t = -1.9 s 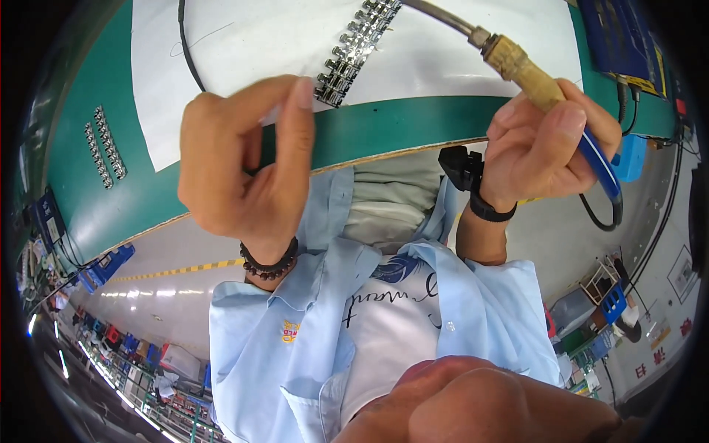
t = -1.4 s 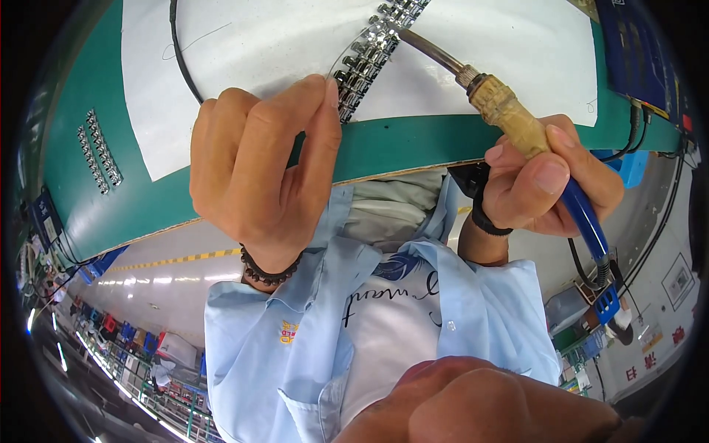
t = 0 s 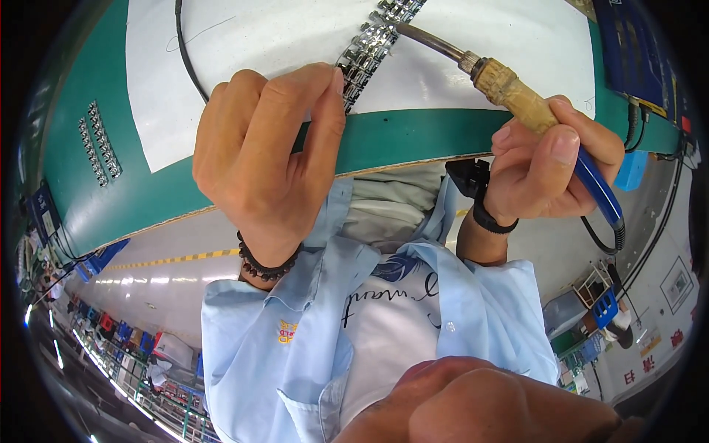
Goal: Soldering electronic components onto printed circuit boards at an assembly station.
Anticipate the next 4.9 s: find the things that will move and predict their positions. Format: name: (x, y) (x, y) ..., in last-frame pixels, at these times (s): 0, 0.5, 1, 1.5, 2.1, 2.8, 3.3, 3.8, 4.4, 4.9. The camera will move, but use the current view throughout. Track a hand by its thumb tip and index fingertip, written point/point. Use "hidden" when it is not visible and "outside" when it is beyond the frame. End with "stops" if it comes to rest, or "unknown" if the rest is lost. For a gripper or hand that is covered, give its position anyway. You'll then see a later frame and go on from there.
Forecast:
soldering iron with blue and tan handle: (525, 105) (520, 99) (546, 110) (516, 119) (496, 120) (492, 121) (499, 125) (500, 118) (502, 117) (519, 132)
thin solder wire: (341, 60) (345, 57) (344, 58) (335, 67) (337, 62) (336, 63) (338, 61) (341, 58) (345, 54) (330, 70)
right hand: (566, 135)/(578, 104) (555, 124)/(568, 96) (599, 159)/(581, 116) (555, 170)/(567, 112) (517, 160)/(543, 112) (509, 161)/(534, 113) (525, 180)/(548, 123) (526, 163)/(538, 111) (538, 163)/(538, 109) (564, 185)/(569, 121)

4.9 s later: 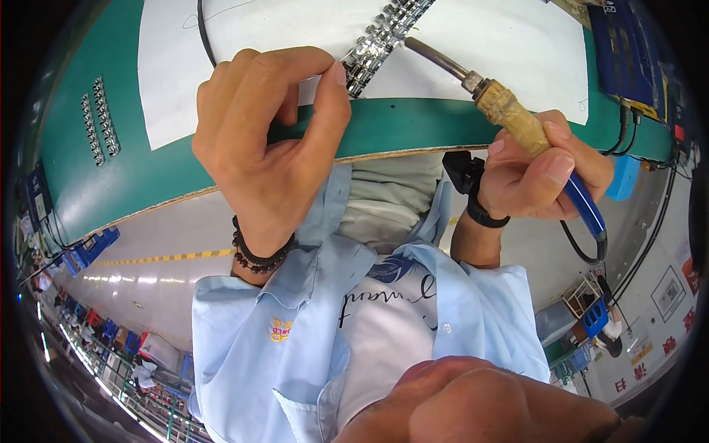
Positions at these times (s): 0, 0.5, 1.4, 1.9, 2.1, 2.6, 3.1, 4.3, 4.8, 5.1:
soldering iron with blue and tan handle: (520, 123) (506, 117) (506, 117) (500, 112) (498, 112) (504, 111) (531, 113) (507, 113) (519, 116) (523, 119)
thin solder wire: (342, 58) (345, 62) (347, 57) (354, 51) (356, 46) (338, 38) (239, 44) (331, 72) stops
left hand: (329, 68)/(321, 71) (336, 76)/(328, 77) (339, 70)/(335, 70) (343, 68)/(339, 64) (343, 65)/(339, 61) (331, 55)/(315, 64) (230, 54)/(219, 62) (324, 81)/(312, 81) stops
right hand: (563, 170)/(566, 114) (538, 165)/(546, 108) (543, 166)/(546, 112) (533, 154)/(536, 104) (531, 154)/(538, 104) (536, 152)/(544, 107) (568, 146)/(561, 112) (556, 155)/(550, 118) (568, 153)/(555, 117) (575, 152)/(561, 123)

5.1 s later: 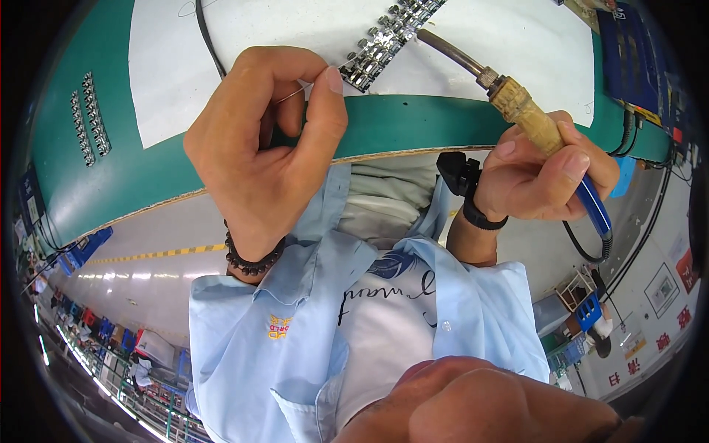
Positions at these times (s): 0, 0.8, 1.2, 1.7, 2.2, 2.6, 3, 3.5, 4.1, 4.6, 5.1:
soldering iron with blue and tan handle: (534, 122) (516, 132) (499, 128) (515, 134) (508, 125) (504, 127) (520, 138) (502, 136) (497, 132) (504, 130) (506, 136)
thin solder wire: (337, 65) (337, 72) (335, 70) (334, 73) (340, 66) (344, 62) (342, 66) (342, 63) (343, 60) (305, 74) (310, 80)
left hand: (327, 75)/(315, 77) (325, 78)/(314, 84) (324, 78)/(312, 84) (325, 76)/(314, 86) (326, 72)/(316, 81) (333, 71)/(323, 77) (331, 76)/(321, 85) (331, 75)/(321, 83) (333, 68)/(323, 73) (359, 57)/(349, 65) (330, 70)/(320, 75)
right hand: (585, 158)/(571, 128) (550, 181)/(557, 122) (532, 183)/(544, 125) (551, 185)/(558, 126) (549, 173)/(550, 119) (550, 166)/(546, 116) (574, 190)/(561, 134) (539, 195)/(548, 127) (531, 189)/(537, 124) (539, 190)/(545, 120) (546, 206)/(551, 130)

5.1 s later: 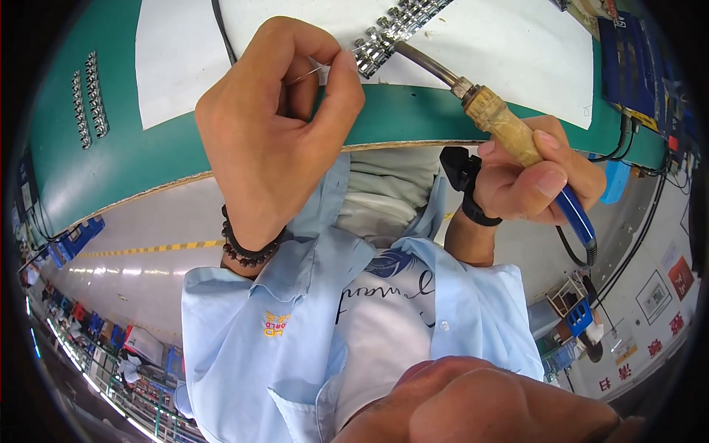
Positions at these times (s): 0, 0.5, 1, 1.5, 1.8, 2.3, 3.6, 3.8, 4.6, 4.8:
soldering iron with blue and tan handle: (511, 132) (505, 127) (507, 124) (506, 119) (515, 123) (529, 107) (489, 149) (481, 146) (480, 141) (500, 160)
thin solder wire: (318, 69) (320, 69) (324, 66) (371, 34) (318, 46) (248, 52) (330, 61) (328, 62) (328, 57) (322, 59)
left hand: (338, 60)/(328, 64) (345, 55)/(335, 65) (359, 54)/(346, 65) (367, 44)/(361, 51) (312, 40)/(305, 45) (234, 55)/(227, 58) (322, 68)/(307, 81) (320, 69)/(306, 84) (319, 64)/(305, 76) (314, 66)/(300, 82)
right hand: (549, 200)/(554, 128) (538, 181)/(538, 118) (545, 174)/(548, 117) (541, 170)/(536, 114) (549, 174)/(545, 116) (563, 157)/(562, 101) (528, 244)/(520, 144) (520, 236)/(515, 138) (524, 236)/(494, 139) (541, 238)/(534, 156)

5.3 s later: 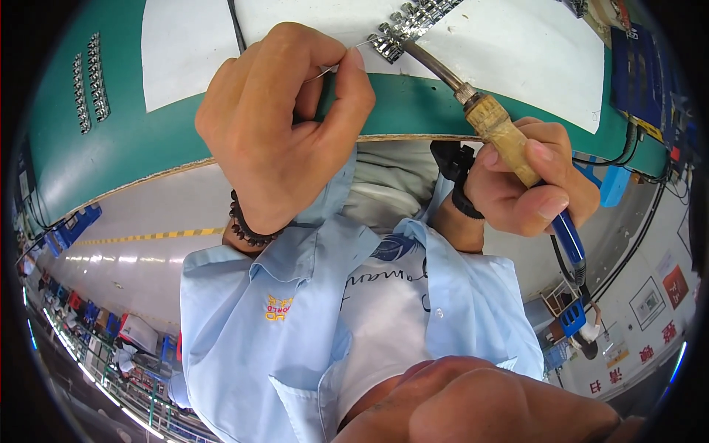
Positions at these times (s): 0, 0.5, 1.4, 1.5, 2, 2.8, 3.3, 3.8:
soldering iron with blue and tan handle: (506, 140) (501, 133) (506, 153) (503, 148) (493, 142) (499, 147) (493, 140) (547, 129)
long circuit board strip with capacitors: (422, 14) (422, 14) (422, 14) (422, 14) (422, 14) (422, 14) (422, 14) (437, 6)
left hand: (344, 51)/(331, 69) (351, 48)/(341, 61) (354, 56)/(345, 62) (351, 56)/(345, 62) (365, 53)/(365, 59) (356, 56)/(350, 62) (364, 52)/(355, 62) (372, 51)/(355, 38)
right hand: (553, 227)/(522, 136) (547, 199)/(535, 131) (557, 232)/(533, 150) (554, 242)/(527, 147) (545, 242)/(504, 141) (549, 245)/(512, 142) (540, 216)/(522, 129) (587, 208)/(576, 145)

